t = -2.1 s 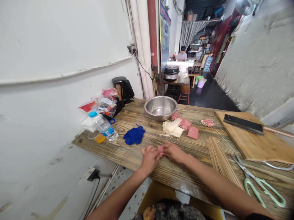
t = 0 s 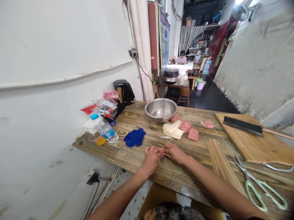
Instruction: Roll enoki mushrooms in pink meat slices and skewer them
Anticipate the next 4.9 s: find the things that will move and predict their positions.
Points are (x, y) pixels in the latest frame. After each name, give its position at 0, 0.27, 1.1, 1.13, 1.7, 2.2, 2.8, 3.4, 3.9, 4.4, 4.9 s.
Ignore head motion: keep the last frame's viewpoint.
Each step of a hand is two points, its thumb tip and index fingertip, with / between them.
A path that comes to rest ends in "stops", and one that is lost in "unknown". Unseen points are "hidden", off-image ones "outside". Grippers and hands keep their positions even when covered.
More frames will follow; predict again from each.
bamboo skewer: hidden hidden hidden hidden hidden hidden hidden hidden hidden (228, 153) (172, 160)
left hand: (163, 154)/(164, 155) (162, 153)/(164, 154) (161, 150)/(162, 153) (161, 150)/(162, 153) (162, 150)/(163, 151) (161, 147)/(161, 151) (162, 147)/(162, 148) (161, 148)/(164, 146) stops
right hand: (162, 154)/(164, 155) (163, 155)/(163, 155) (161, 150)/(163, 152) (161, 150)/(163, 151) (161, 150)/(162, 150) (161, 149)/(162, 149) (161, 147)/(162, 147) (166, 149)/(166, 144) (232, 166)/(233, 171) (231, 162)/(228, 163) (184, 183)/(178, 171)

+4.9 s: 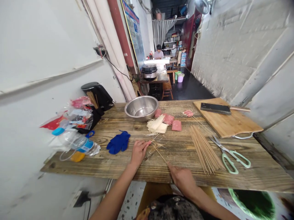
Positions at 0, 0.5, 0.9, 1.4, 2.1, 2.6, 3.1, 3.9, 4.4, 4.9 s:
pink meat roll with enoki: (148, 143) (148, 143) (148, 143) (149, 143) (149, 142) (149, 142) (148, 143) (187, 137) (190, 137) (190, 137)
bamboo skewer: (160, 155) (159, 155) (158, 154) (158, 154) (158, 154) (156, 152) (154, 149) (198, 149) hidden hidden
left hand: (148, 145)/(151, 142) (148, 144)/(151, 142) (148, 144)/(151, 142) (148, 144)/(152, 142) (148, 144)/(152, 141) (148, 144)/(152, 141) (148, 145)/(152, 142) (185, 138)/(185, 133) (154, 151)/(155, 145) (150, 152)/(152, 146)
right hand: (174, 172)/(167, 163) (172, 170)/(165, 163) (172, 170)/(165, 162) (169, 168)/(164, 162) (168, 167)/(164, 162) (166, 164)/(161, 158) (160, 157)/(156, 152) (200, 150)/(195, 147) (193, 139)/(193, 140) (177, 126)/(178, 129)

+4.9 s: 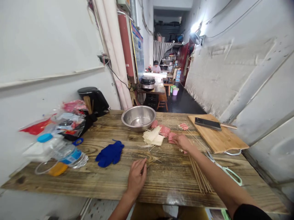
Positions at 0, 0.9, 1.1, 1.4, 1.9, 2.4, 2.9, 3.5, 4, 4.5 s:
pink meat slice: (173, 137) (155, 161) stops
large bunch of enoki mushrooms: (156, 139) (156, 139) (151, 139) (151, 136) (152, 136) (157, 137) (172, 162) (175, 162) (172, 162) (164, 168)
green-handled scissors: (224, 170) (224, 170) (224, 170) (224, 170) (224, 170) (224, 170) (220, 168) (228, 174) (210, 204) (198, 189)
left hand: (145, 166)/(147, 159) (143, 165)/(148, 158) (143, 150)/(146, 145) (150, 139)/(152, 139) (151, 141)/(153, 140) (159, 139)/(157, 129) (183, 160)/(181, 160) (188, 160)/(185, 159) (187, 161)/(182, 161) (179, 169)/(175, 169)
right hand: (173, 139)/(174, 142) (152, 140)/(152, 140) (154, 141)/(154, 142) (152, 141)/(152, 140) (152, 140)/(152, 141) (161, 137)/(158, 136) (210, 164)/(209, 154) (230, 173)/(223, 169) (218, 209)/(196, 198) (195, 192)/(189, 190)

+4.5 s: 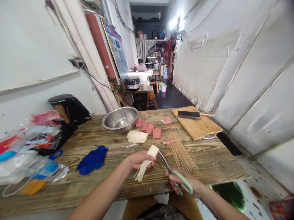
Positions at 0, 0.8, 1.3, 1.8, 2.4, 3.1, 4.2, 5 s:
large bunch of enoki mushrooms: (146, 163) (150, 170) (148, 171) (146, 172) (146, 172) (148, 176) (138, 134) (137, 136)
green-handled scissors: (175, 174) (174, 175) (175, 177) (183, 174) (178, 179) (178, 176) (201, 149) (200, 153)
left hand: (156, 160)/(155, 161) (161, 168)/(159, 169) (160, 171)/(158, 172) (155, 174)/(154, 175) (157, 173)/(156, 175) (159, 179)/(157, 180) (145, 134)/(144, 129) (131, 143)/(134, 139)
right hand: (169, 177)/(167, 176) (167, 178)/(170, 180) (167, 181)/(174, 185) (180, 179)/(178, 182) (173, 182)/(179, 192) (171, 180)/(175, 185) (204, 153)/(202, 147) (164, 162)/(162, 164)

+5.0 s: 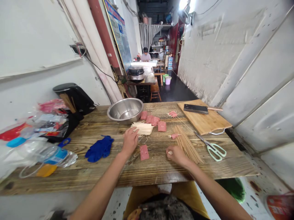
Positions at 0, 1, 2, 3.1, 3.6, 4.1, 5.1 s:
small bundle of enoki strands: hidden hidden hidden (142, 120) (148, 114) (141, 121) (140, 120)
left hand: (137, 135)/(140, 131) (132, 152)/(136, 148) (132, 150)/(136, 146) (147, 125)/(147, 126) (150, 122)/(149, 122) unknown
right hand: (170, 155)/(167, 157) (197, 142)/(195, 140) (148, 124)/(149, 127) (148, 126)/(149, 128) (153, 119)/(153, 123) (144, 127)/(149, 130) (147, 124)/(149, 127)

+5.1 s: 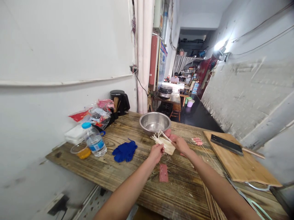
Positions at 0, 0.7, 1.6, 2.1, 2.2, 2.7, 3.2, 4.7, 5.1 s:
small bundle of enoki strands: (166, 137) (169, 151) (179, 156) (174, 158) (174, 156) (170, 156) (168, 168) (163, 174) (163, 174)
left hand: (166, 143)/(163, 146) (164, 149)/(162, 148) (175, 157)/(175, 163) (178, 158)/(175, 164) (177, 156)/(175, 162) (169, 155)/(172, 156) (172, 166)/(166, 173) (161, 180)/(165, 178) (163, 179)/(165, 176)

